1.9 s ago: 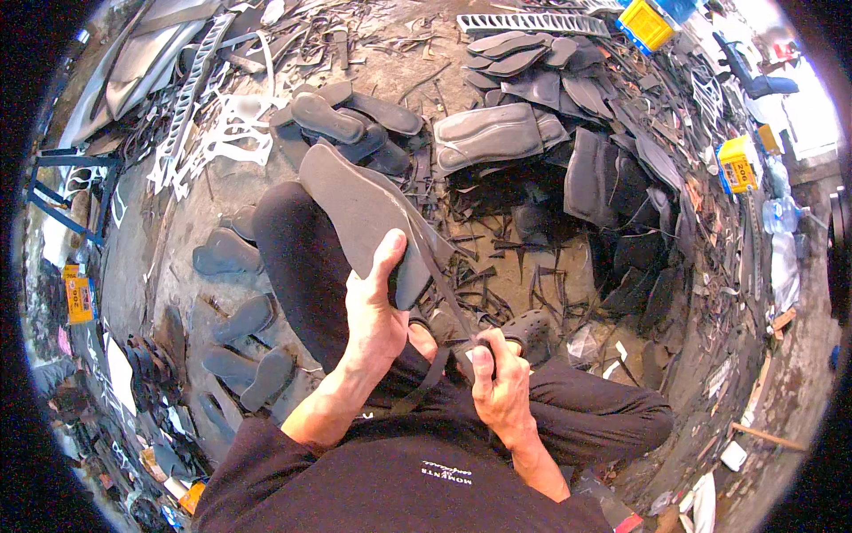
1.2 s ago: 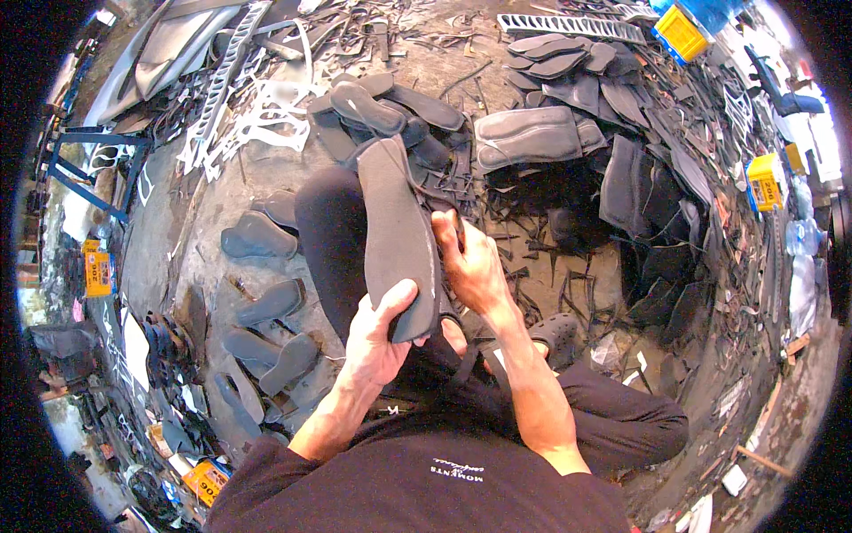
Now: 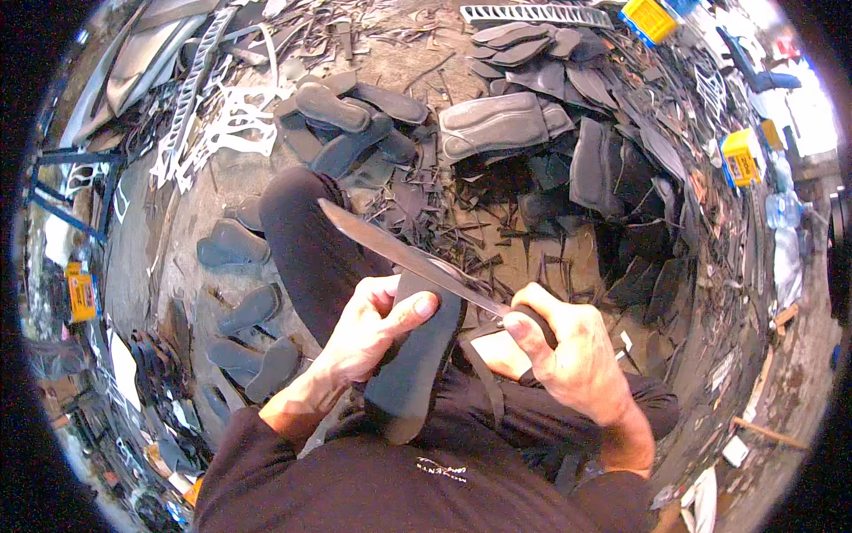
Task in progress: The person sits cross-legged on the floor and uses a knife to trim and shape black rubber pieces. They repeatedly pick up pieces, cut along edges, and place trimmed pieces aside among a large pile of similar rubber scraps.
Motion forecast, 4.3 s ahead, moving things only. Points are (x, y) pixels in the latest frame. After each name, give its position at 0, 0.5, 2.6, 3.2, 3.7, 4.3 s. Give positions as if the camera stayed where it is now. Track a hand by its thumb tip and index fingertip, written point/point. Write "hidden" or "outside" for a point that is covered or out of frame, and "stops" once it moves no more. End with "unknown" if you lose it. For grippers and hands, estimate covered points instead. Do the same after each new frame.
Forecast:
long knife with black handle: (433, 270) hidden (525, 203) (494, 278) (486, 208) (471, 202)
black rubber sole: (415, 349) (426, 314) (352, 184) (545, 197) (431, 152) (392, 85)
left hand: (435, 302)/(452, 299) (412, 276)/(420, 272) (418, 260)/(395, 240) (521, 282)/(489, 242) (450, 202)/(422, 205) (411, 118)/(379, 125)
right hand: (501, 320)/(516, 318) (533, 229)/(516, 259) (483, 280)/(490, 288) (497, 265)/(470, 254) (441, 261)/(436, 252) (448, 252)/(448, 248)

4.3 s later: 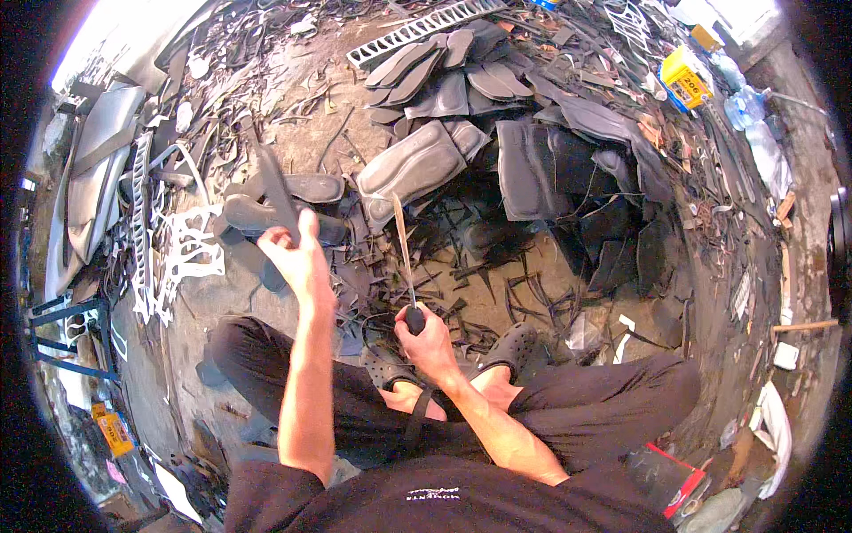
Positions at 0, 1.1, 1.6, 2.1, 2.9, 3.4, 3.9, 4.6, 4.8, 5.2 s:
long knife with black handle: (406, 264) (480, 232) (394, 354) (389, 342) (308, 229) (521, 214) (482, 343) (376, 344) (398, 368) (327, 340)
black rubber sole: (280, 193) (242, 204) stops
black rubber sole: (402, 152) (366, 168) (288, 314) (305, 331) (316, 370) (423, 339) (406, 399) (281, 324) (278, 331) (282, 351)
black rubber sole: (419, 176) (407, 167) (325, 253) (361, 257) (466, 308) stops
left hand: (311, 215)/(289, 231) (369, 179)/(365, 185) (291, 316)/(297, 303) (312, 340)/(313, 323) (330, 400)/(324, 360) (435, 337)/(404, 277) (451, 398)/(444, 364) (305, 336)/(307, 322) (300, 342)/(306, 330) (318, 371)/(316, 359)
right hand: (401, 320)/(401, 316) (460, 296)/(465, 294) (425, 409)/(435, 386) (398, 373)/(394, 351) (339, 268)/(326, 279) (468, 327)/(483, 295) (535, 398)/(534, 382) (420, 382)/(421, 375) (434, 410)/(437, 394) (373, 386)/(386, 377)

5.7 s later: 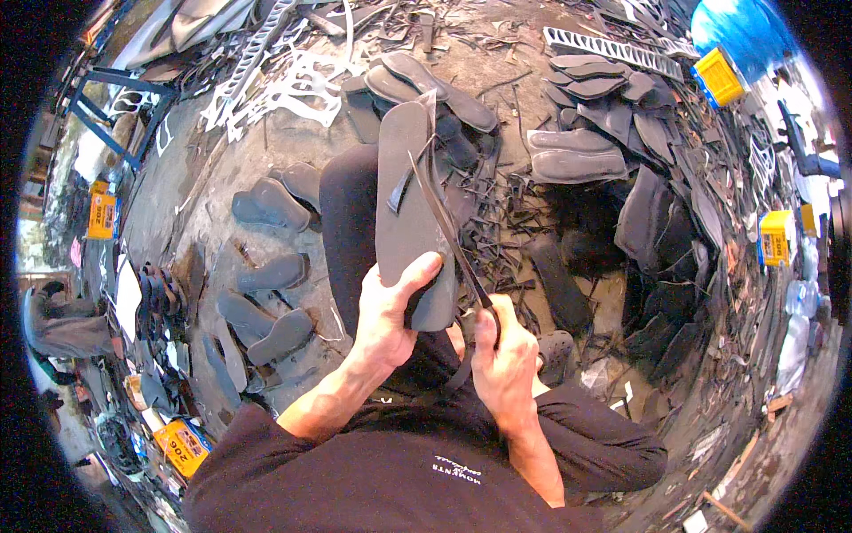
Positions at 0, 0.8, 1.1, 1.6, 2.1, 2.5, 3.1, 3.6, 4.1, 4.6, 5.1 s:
long knife with black handle: (455, 247) (523, 176) (484, 264) (505, 277) (498, 253) (620, 245) (503, 266) (621, 245) (598, 245) (614, 278) (602, 273)
black rubber sole: (410, 213) (467, 264) (450, 332) (455, 346) (472, 361) (505, 186) (452, 224) (513, 252) (521, 223) (514, 221) (532, 255)
left hand: (431, 259)/(428, 249) (477, 318)/(474, 301) (469, 238)/(479, 249) (502, 286)/(506, 292) (550, 334)/(545, 335) (498, 232)/(493, 220) (482, 260)/(482, 249) (502, 287)/(496, 290) (517, 257)/(546, 242) (511, 268)/(537, 243) (544, 289)/(545, 287)
right hand: (475, 306)/(482, 302) (504, 242)/(497, 236) (496, 343)/(498, 326) (552, 347)/(553, 336) (566, 285)/(558, 312) (618, 304)/(575, 316) (520, 332)/(521, 331) (550, 295)/(555, 292) (542, 307)/(547, 301) (573, 299)/(566, 298) (561, 300)/(556, 296)

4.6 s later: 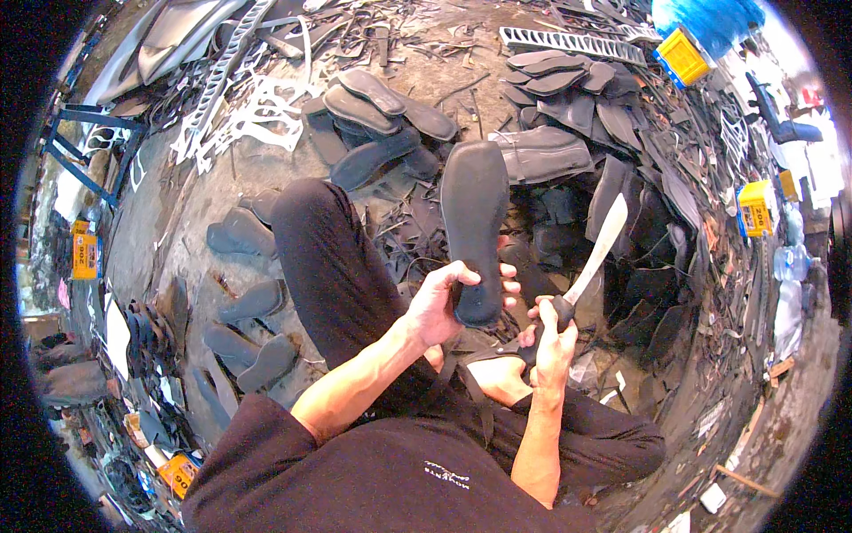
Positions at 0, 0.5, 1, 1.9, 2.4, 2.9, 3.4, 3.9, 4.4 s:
long knife with black handle: (586, 273) (573, 270) (656, 312) (644, 376) (637, 294) (499, 297) (553, 265) (545, 244) (598, 236)
black rubber sole: (475, 229) (498, 260) (641, 254) (581, 514) (581, 514) hidden hidden hidden hidden
black rubber sole: (527, 273) (527, 273) (527, 273) (527, 273) (525, 263) (468, 220) (506, 287) (485, 299) (493, 332)
left hand: (475, 277)/(502, 248) (514, 294)/(516, 290) (492, 285)/(498, 288) (534, 299)/(552, 279) (505, 270)/(510, 260) (480, 203)/(475, 213) (518, 290)/(518, 292) (512, 232)/(507, 237) (539, 323)/(531, 301)
right hand: (545, 300)/(538, 299) (534, 301)/(530, 298) (624, 319)/(613, 316) (632, 357)/(624, 351) (608, 314)/(590, 314) (523, 344)/(508, 344) (562, 276)/(550, 285) (518, 316)/(518, 303) (597, 296)/(569, 305)

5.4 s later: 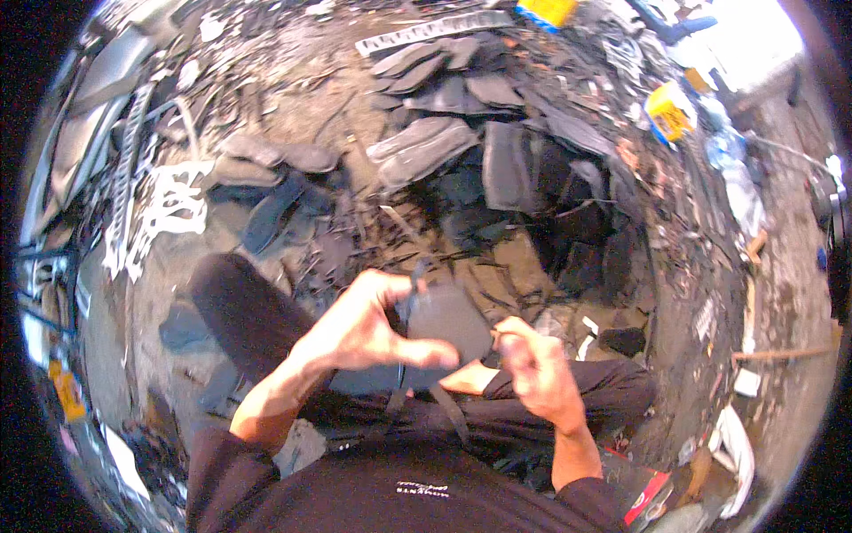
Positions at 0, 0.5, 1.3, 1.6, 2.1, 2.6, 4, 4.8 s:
long knife with black handle: (446, 277) (453, 252) (431, 253) (418, 230) (495, 183) (432, 274) (418, 264) (438, 263)
black rubber sole: (419, 340) (313, 200) (382, 225) (396, 241) (456, 311) (398, 342) (352, 218) (400, 233)
left hand: (453, 366)/(454, 325) (345, 242)/(348, 230) (409, 262)/(409, 257) (417, 289)/(420, 283) (451, 375)/(455, 361) (382, 271)/(405, 283) (354, 258)/(353, 246) (420, 310)/(413, 282)
right hand: (505, 336)/(500, 340) (484, 305)/(468, 319) (464, 312)/(465, 317) (453, 288)/(457, 297) (504, 213)/(488, 231) (451, 350)/(449, 343) (451, 313)/(443, 323) (443, 304)/(438, 312)

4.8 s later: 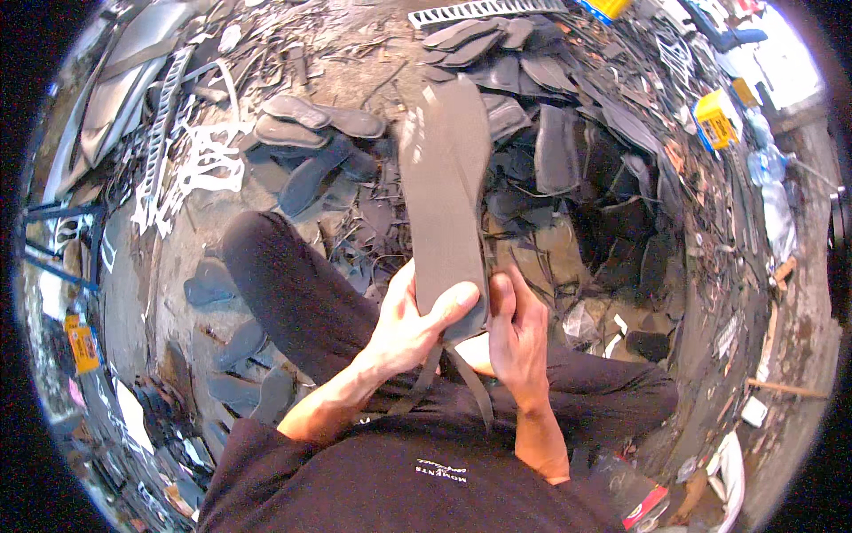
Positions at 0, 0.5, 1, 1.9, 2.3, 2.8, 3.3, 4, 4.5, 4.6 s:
long knife with black handle: (489, 240) (627, 305) (643, 265) (666, 236) (700, 214) (678, 188) (399, 273) (386, 227) (326, 193) (320, 191)
black rubber sole: (447, 207) (553, 254) (663, 322) (663, 322) (663, 322) (663, 322) hidden hidden hidden hidden
black rubber sheet with two soles: hidden hidden (649, 243) (627, 259) (634, 251) (542, 270) (329, 204) (344, 224) (333, 231) (331, 237)
left hand: (469, 287)/(462, 257) (455, 269)/(464, 293) (452, 266)/(451, 278) (452, 269)/(449, 277) (463, 266)/(458, 271) (502, 298)/(487, 254) (329, 220)/(320, 220) (349, 248)/(335, 236) (337, 260)/(331, 244) (336, 261)/(331, 247)
right hand: (491, 283)/(482, 291) (589, 312)/(580, 316) (612, 249)/(613, 258) (641, 238)/(664, 247) (684, 233)/(689, 238) (621, 218)/(616, 225) (412, 321)/(424, 292) (413, 303)/(414, 280) (383, 270)/(380, 234) (380, 251)/(373, 230)

